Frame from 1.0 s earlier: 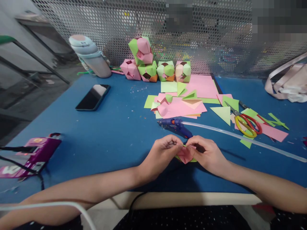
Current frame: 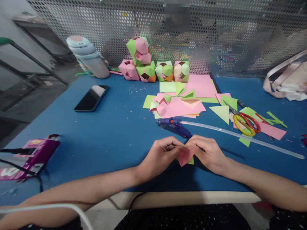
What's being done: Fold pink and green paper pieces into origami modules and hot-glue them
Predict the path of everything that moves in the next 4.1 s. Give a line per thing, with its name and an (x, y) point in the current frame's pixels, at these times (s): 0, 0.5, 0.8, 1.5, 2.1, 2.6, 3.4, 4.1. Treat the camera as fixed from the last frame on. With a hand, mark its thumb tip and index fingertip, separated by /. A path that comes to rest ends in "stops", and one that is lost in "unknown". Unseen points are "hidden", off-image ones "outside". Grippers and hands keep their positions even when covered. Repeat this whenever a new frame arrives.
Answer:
pink and green origami module: (186, 155) (186, 160) (183, 148) (166, 145) (153, 135) (160, 135) stops
blue hot glue gun: (175, 125) (175, 125) (175, 125) (174, 126) (182, 123) (179, 136) stops
left hand: (184, 147)/(185, 152) (186, 151)/(186, 154) (182, 143)/(178, 147) (168, 140)/(172, 142) (157, 128)/(155, 131) (162, 127)/(161, 129) stops
right hand: (190, 146)/(187, 154) (188, 151)/(188, 155) (188, 150)/(190, 150) (185, 135)/(182, 125) (181, 131)/(180, 132) (180, 142)/(183, 141) stops

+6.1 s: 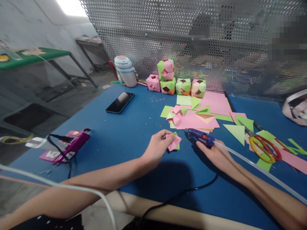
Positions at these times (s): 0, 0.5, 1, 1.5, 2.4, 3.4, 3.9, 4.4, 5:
pink and green origami module: (174, 142) (179, 152) (191, 164) (194, 167) (195, 172) (193, 162) (193, 166) (194, 163) (182, 141)
left hand: (177, 137)/(174, 138) (184, 146)/(181, 147) (195, 157)/(194, 159) (193, 158)/(193, 159) (197, 163)/(198, 165) (194, 160)/(190, 157) (196, 159)/(197, 167) (195, 156)/(196, 164) (185, 139)/(182, 141)
right hand: (199, 143)/(198, 140) (205, 150)/(209, 146) (196, 161)/(197, 161) (197, 163)/(199, 163) (199, 163)/(199, 163) (200, 161)/(199, 164) (199, 162)/(200, 167) (199, 159)/(198, 163) (208, 161)/(218, 169)

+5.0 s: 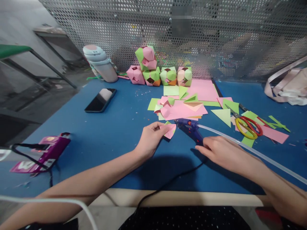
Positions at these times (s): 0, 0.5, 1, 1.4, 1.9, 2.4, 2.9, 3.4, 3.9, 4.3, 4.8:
blue hot glue gun: (190, 128) (191, 125) (189, 137) (188, 138) (190, 139) (189, 140) (190, 138) stops
right hand: (196, 146)/(205, 152) (190, 130)/(188, 126) (189, 143)/(191, 141) (190, 143)/(192, 142) stops

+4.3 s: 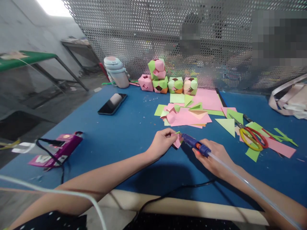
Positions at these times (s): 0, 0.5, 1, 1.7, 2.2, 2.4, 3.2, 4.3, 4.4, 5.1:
pink and green origami module: (177, 140) (178, 141) (177, 141) (177, 138) (181, 145) (183, 148) (189, 160) (190, 163) stops
blue hot glue gun: (197, 145) (196, 145) (193, 146) (199, 141) (199, 137) stops
left hand: (178, 136)/(178, 137) (179, 136)/(178, 137) (179, 136)/(179, 138) (178, 134)/(177, 136) (184, 140)/(180, 143) (185, 143)/(181, 146) (192, 154)/(190, 157) (189, 155)/(190, 158) stops
right hand: (195, 150)/(198, 149) (195, 151)/(197, 149) (194, 152)/(196, 150) (197, 147)/(200, 146) (198, 141)/(198, 136) (198, 142)/(198, 136) (192, 154)/(193, 156) (194, 156)/(195, 160) (193, 157)/(195, 159) (194, 159)/(194, 162)

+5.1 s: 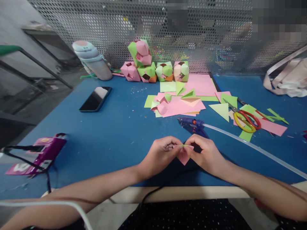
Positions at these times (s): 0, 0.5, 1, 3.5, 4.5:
pink and green origami module: (184, 153) (183, 160) (184, 160) (154, 150) (177, 127)
blue hot glue gun: (193, 125) (193, 125) (193, 125) (131, 102) (129, 100)
left hand: (183, 146)/(183, 149) (180, 153)/(182, 156) (181, 154)/(183, 157) (149, 152)/(150, 154) (176, 122)/(176, 123)
right hand: (186, 149)/(187, 151) (187, 154)/(186, 160) (188, 154)/(186, 159) (129, 113)/(132, 110) (181, 121)/(181, 124)

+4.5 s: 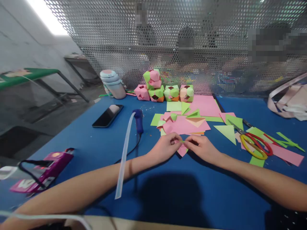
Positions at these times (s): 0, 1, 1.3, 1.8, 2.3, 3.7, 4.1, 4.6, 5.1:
pink and green origami module: (182, 148) (194, 138) (197, 128) (189, 131) stops
left hand: (182, 143)/(182, 144) (195, 132)/(192, 131) (190, 131)/(189, 129) (195, 144)/(197, 146) (198, 162)/(200, 164) (199, 163)/(201, 163) (199, 160)/(201, 161) (214, 160)/(214, 163) (228, 171)/(220, 171)
right hand: (186, 142)/(186, 146) (197, 133)/(195, 135) (201, 126)/(199, 129) (201, 127)/(198, 125) (201, 132)/(197, 132) (207, 124)/(203, 121) (236, 126)/(231, 124) (241, 130)/(236, 128) (235, 132)/(232, 125)

